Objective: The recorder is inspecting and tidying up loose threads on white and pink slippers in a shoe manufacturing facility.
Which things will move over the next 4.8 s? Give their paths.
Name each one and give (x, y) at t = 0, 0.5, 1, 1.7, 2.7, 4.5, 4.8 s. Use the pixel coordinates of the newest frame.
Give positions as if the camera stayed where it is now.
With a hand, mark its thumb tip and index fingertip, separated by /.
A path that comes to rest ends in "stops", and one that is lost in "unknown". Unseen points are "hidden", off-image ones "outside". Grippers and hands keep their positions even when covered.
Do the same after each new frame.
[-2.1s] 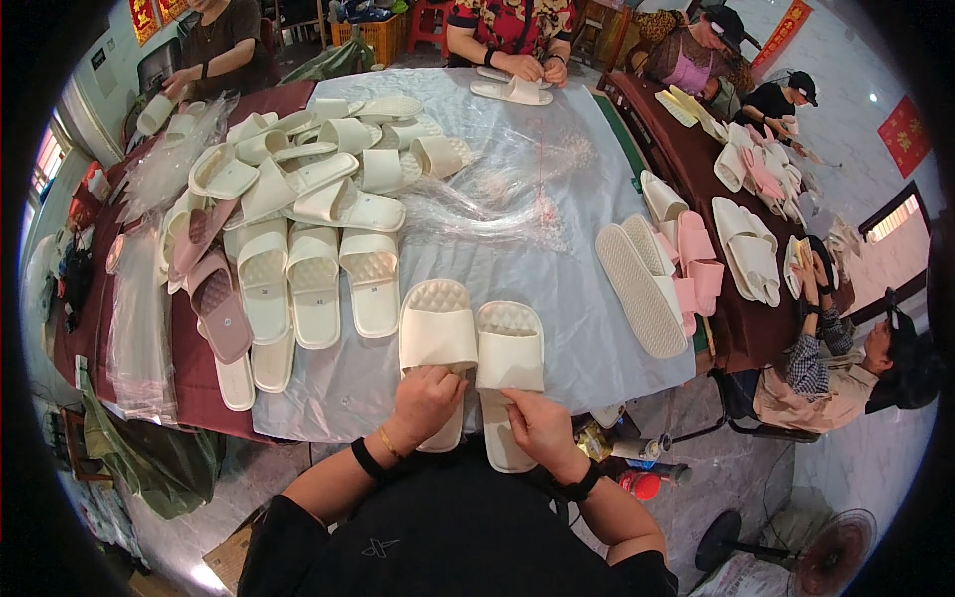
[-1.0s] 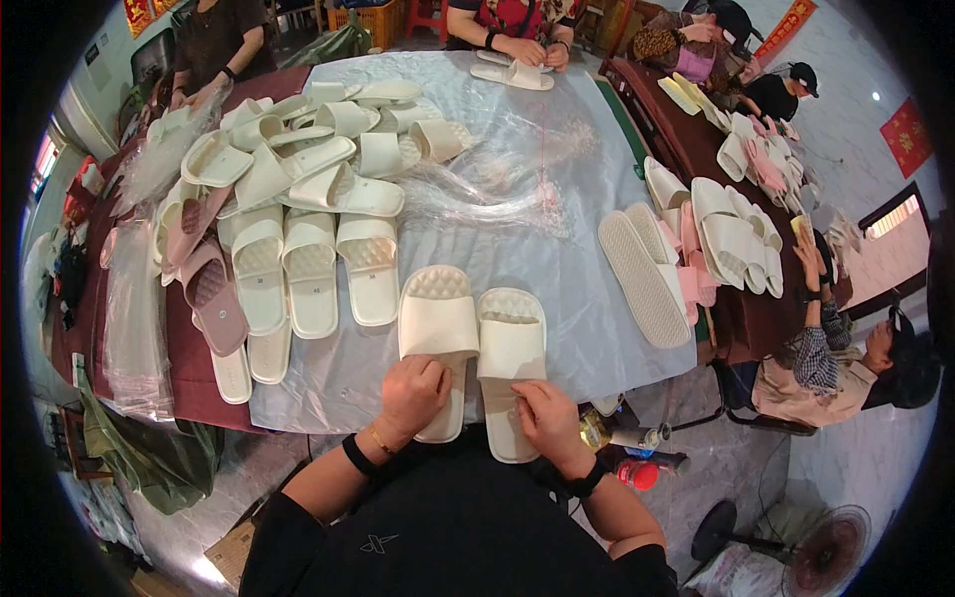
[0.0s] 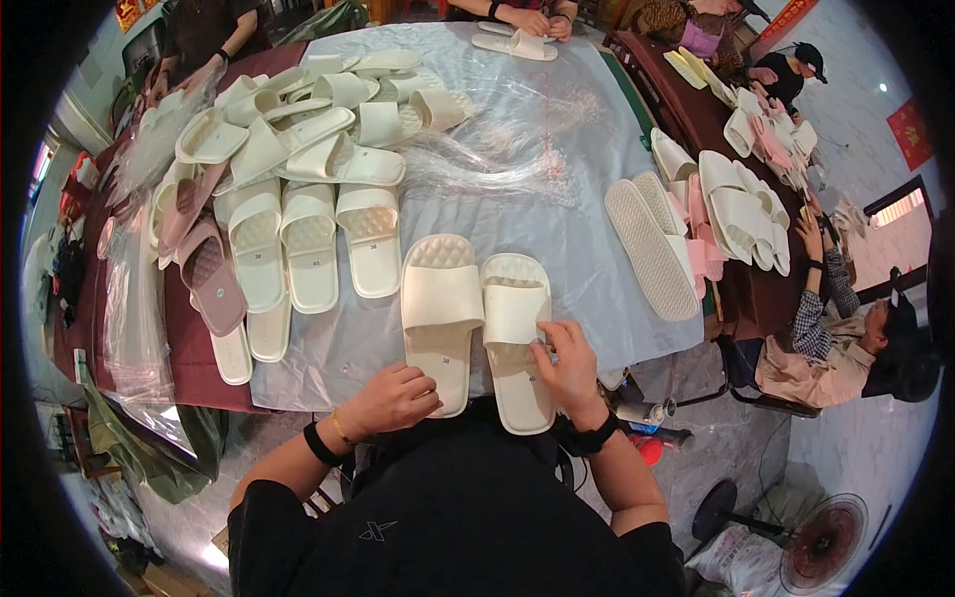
left hand: (433, 407)/(428, 401) (426, 417)/(419, 410) (427, 413)/(419, 409) (435, 416)/(426, 413) (452, 350)/(444, 352) (465, 355)/(455, 354) (464, 356)/(454, 356)
right hand: (535, 346)/(542, 326) (535, 357)/(536, 337) (476, 392)/(472, 374) (497, 412)/(502, 407) (512, 376)/(506, 354) (528, 293)/(522, 288) (533, 289)/(521, 277)

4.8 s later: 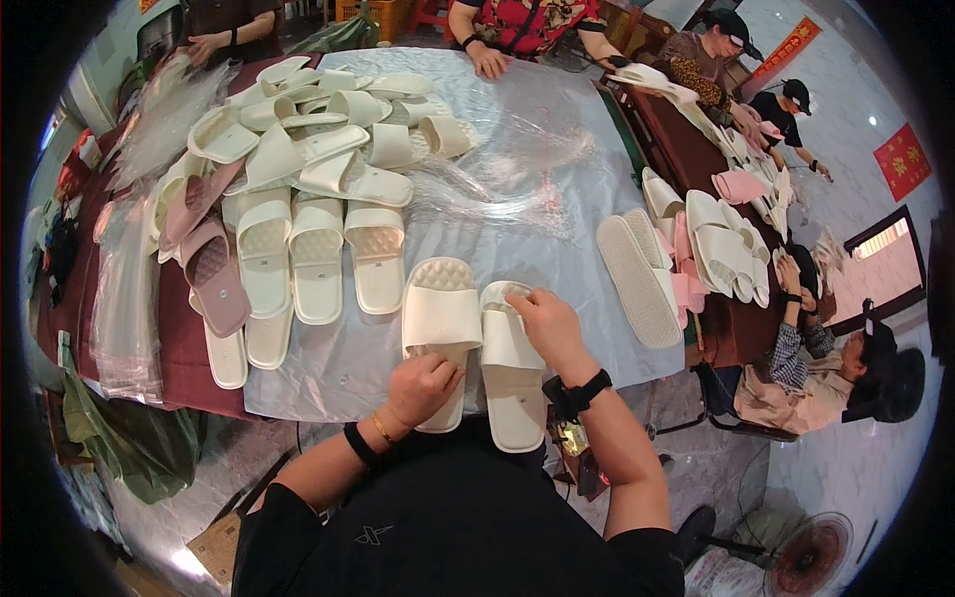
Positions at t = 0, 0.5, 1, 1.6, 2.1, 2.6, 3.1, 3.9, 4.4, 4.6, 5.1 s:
left hand: (459, 375)/(448, 375) (459, 375)/(448, 375) (459, 375)/(448, 375) (459, 375)/(448, 374) (458, 386)/(448, 382) (463, 373)/(452, 374) (470, 381)/(455, 382) stops
right hand: (527, 314)/(516, 302) (513, 302)/(505, 291) (483, 306)/(481, 301) (499, 320)/(492, 303) (504, 426)/(503, 406) (513, 409)/(518, 381) (498, 403)/(503, 374) (531, 298)/(536, 291) (515, 280)/(515, 279) (527, 274)/(529, 273) (533, 281)/(544, 283)

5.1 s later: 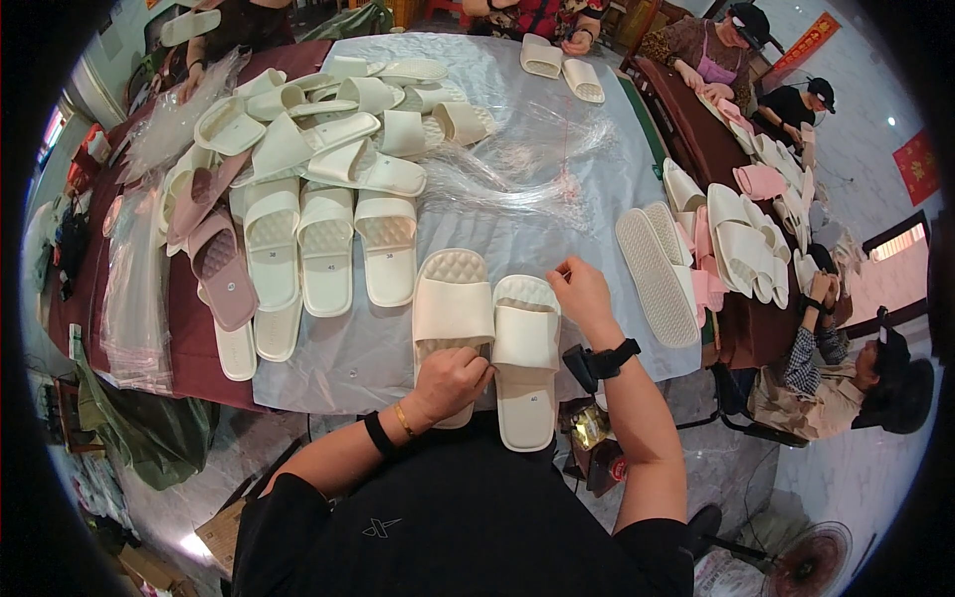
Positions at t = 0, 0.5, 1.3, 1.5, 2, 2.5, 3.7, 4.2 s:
white slipper: (452, 334) (452, 334) (453, 332) (452, 329) (449, 340) (448, 338) (439, 351) (443, 349)
left hand: (488, 374)/(478, 372) (493, 374)/(482, 373) (485, 373)/(482, 345) (485, 379)/(482, 340) (481, 395)/(472, 358) (489, 393)/(483, 357) (488, 288)/(486, 275) (484, 288)/(482, 283)
right hand: (549, 274)/(560, 276) (558, 284)/(566, 287) (526, 272)/(528, 270) (494, 276)/(493, 267) (496, 282)/(497, 279) (491, 285)/(495, 284) (497, 278)/(496, 277) (500, 281)/(497, 279)

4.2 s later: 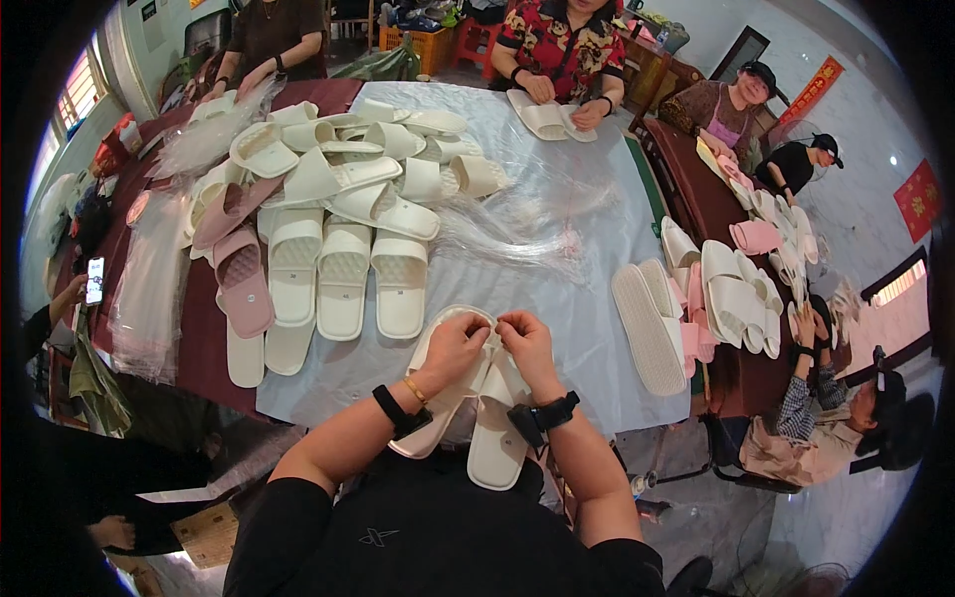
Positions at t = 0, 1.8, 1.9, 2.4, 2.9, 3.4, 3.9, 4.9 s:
white slipper: (442, 384) (431, 375) (435, 373) (432, 369) (433, 367) (431, 383) (432, 362) (451, 391)
right hand: (500, 325)/(498, 323) (478, 333)/(482, 330) (480, 329)/(483, 324) (480, 330)/(483, 325) (483, 324)/(485, 321) (485, 335)/(484, 333) (488, 315)/(492, 315) (537, 384)/(543, 375)

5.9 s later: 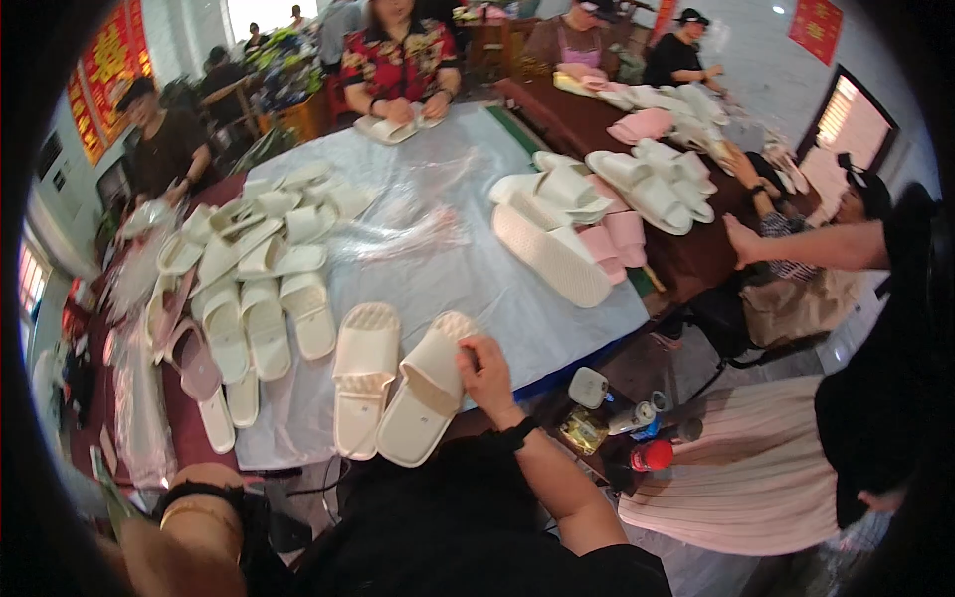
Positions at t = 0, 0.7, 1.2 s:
white slipper: (364, 378) (371, 365) (355, 332)
white slipper: (430, 387) (431, 391) (397, 380)
left hand: (96, 460)/(118, 419) (412, 389)/(390, 386) (367, 367)/(364, 356)
right hand: (462, 357)/(464, 345) (469, 362)/(470, 348) (486, 364)/(489, 348)

